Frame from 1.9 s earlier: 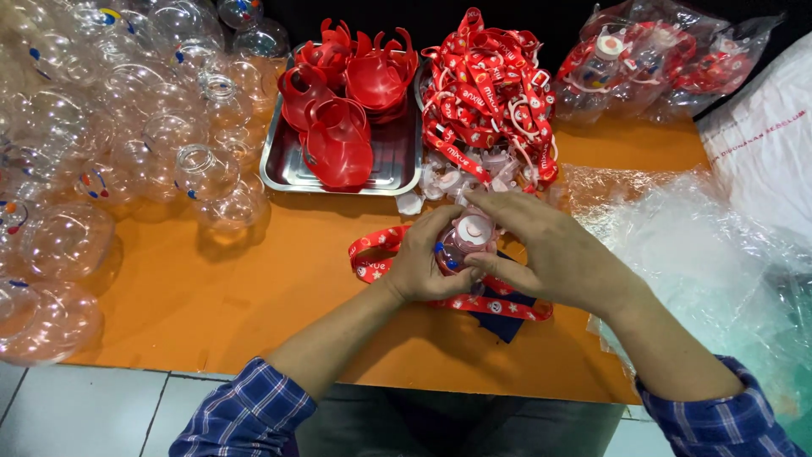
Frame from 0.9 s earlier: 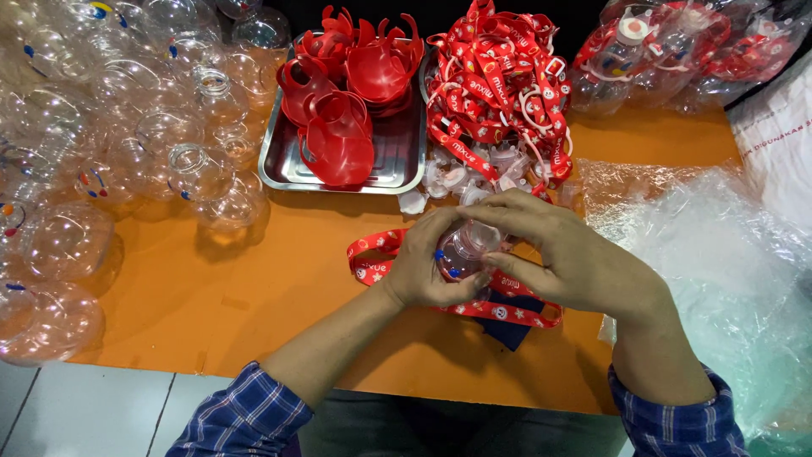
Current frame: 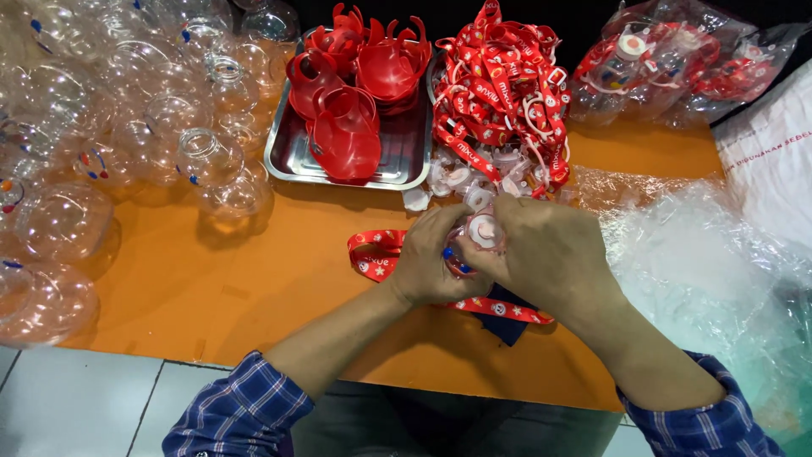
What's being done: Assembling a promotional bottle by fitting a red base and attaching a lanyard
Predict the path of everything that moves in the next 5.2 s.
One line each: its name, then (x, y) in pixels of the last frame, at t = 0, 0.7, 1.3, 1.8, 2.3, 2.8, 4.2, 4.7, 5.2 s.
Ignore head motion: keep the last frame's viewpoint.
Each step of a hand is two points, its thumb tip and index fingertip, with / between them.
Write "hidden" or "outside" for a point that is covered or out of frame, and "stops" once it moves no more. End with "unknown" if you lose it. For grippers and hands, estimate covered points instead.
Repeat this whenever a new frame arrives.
left hand: (481, 269)/(470, 214) (493, 265)/(477, 210) (478, 269)/(474, 214) (493, 265)/(476, 207) (482, 266)/(472, 212) (496, 266)/(478, 209) (497, 263)/(480, 213) (490, 271)/(472, 214) (494, 263)/(473, 212)
right hand: (462, 239)/(508, 228) (483, 253)/(459, 205) (456, 246)/(481, 211) (485, 256)/(460, 205) (462, 242)/(485, 194) (487, 259)/(465, 208) (488, 263)/(465, 211) (467, 248)/(486, 185) (487, 257)/(466, 216)

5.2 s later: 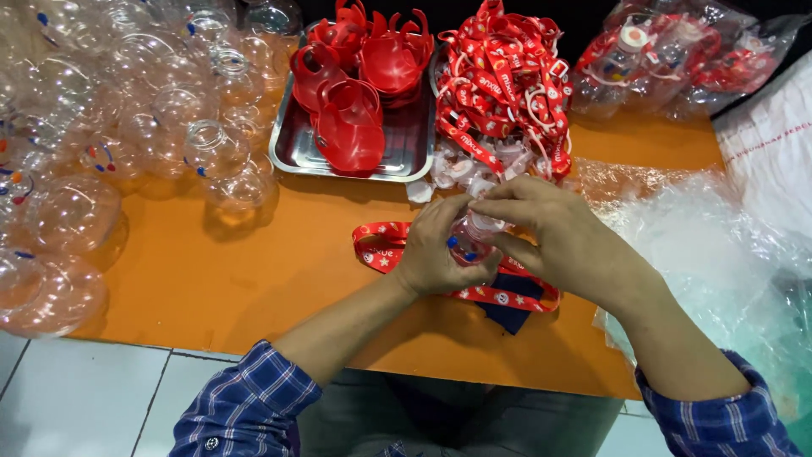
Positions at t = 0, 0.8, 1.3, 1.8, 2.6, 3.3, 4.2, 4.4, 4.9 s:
clear snowman bottle with red base: (469, 245) (470, 244) (468, 242) (471, 244) (469, 240) (473, 241) (494, 296) (506, 307) (542, 258)
clear and white bottle cap: (485, 221) (487, 219) (486, 219) (489, 221) (486, 219) (489, 217) (493, 206) (498, 211) (490, 229)
red printed lanyard: (457, 292) (457, 292) (457, 292) (457, 292) (457, 292) (457, 292) (457, 292) (388, 275) (506, 329)
left hand: (496, 250)/(476, 201) (501, 261)/(474, 203) (494, 255)/(474, 202) (499, 255)/(477, 204) (504, 264)/(473, 203) (502, 263)/(478, 201) (494, 270)/(458, 209) (486, 285)/(448, 214) (535, 287)/(501, 246)
right hand: (490, 244)/(469, 204) (475, 249)/(485, 194) (474, 247)/(480, 190) (486, 245)/(486, 169) (481, 245)/(484, 178) (485, 237)/(490, 181) (496, 378)/(527, 250) (518, 387)/(535, 262) (615, 263)/(558, 295)

